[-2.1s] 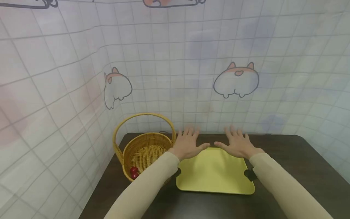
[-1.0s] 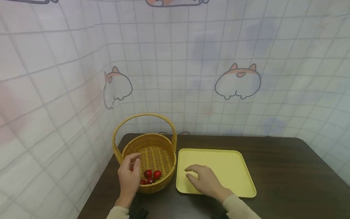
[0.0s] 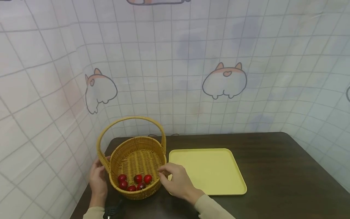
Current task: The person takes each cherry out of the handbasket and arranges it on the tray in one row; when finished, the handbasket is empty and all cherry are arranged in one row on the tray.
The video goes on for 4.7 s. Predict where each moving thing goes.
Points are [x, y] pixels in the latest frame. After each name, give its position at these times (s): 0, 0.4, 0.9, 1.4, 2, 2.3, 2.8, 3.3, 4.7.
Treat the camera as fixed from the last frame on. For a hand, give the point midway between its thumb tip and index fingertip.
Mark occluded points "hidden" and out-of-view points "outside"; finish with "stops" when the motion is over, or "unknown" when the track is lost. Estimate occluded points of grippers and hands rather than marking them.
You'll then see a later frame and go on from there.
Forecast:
red cherry: [148, 179] [148, 179] [148, 179] [147, 178] [147, 178] [145, 173] [148, 164] [158, 162] [181, 168]
left hand: [107, 158] [113, 156] [116, 162] stops
right hand: [159, 170] [153, 168] [147, 165] [148, 173] [149, 176] [146, 171] [146, 159] [157, 160] [179, 164]

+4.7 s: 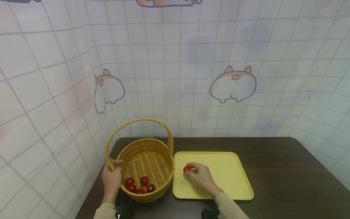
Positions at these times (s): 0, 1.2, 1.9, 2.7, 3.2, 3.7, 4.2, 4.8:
right hand: [185, 166] [181, 167] [181, 167] [165, 162] [151, 169] [147, 179] [147, 184] [148, 187]

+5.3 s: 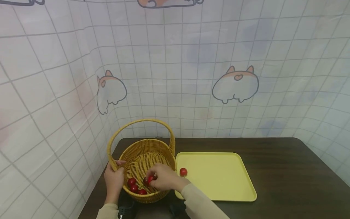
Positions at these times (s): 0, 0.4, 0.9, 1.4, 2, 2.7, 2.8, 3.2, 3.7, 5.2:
dark red cherry: [151, 179] [156, 172] [166, 169] [177, 166] [192, 164] [193, 169] [193, 170] [193, 171] [192, 171] hidden
right hand: [150, 178] [154, 169] [164, 166] [175, 164] [189, 162] [191, 167] [190, 168] [190, 169] [189, 169] [178, 161]

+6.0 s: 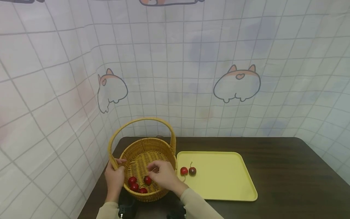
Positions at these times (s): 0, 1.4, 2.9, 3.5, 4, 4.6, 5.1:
red cherry: [148, 180] [147, 179] [164, 165] [183, 165] [197, 163] [203, 166] [203, 171]
right hand: [148, 168] [147, 178] [162, 162] [181, 161] [195, 159] [200, 162] [199, 166]

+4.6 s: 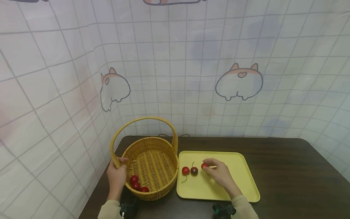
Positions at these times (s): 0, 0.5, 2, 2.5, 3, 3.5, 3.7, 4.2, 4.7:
right hand: [202, 162] [201, 165] [201, 166] [200, 167] [200, 167] [203, 159] [198, 158] [182, 161] [158, 164]

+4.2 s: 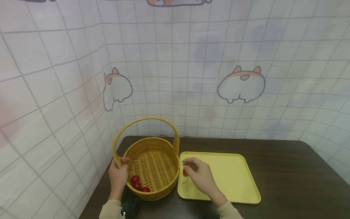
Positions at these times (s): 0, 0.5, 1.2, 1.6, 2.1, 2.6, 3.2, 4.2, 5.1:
red cherry: [145, 190] [145, 190] [145, 190] [145, 190] [146, 190] [146, 181] [150, 171] [177, 166] [209, 162]
right hand: [183, 162] [160, 165] [145, 183] [145, 186] [147, 187] [144, 181] [149, 170] [176, 162] [206, 159]

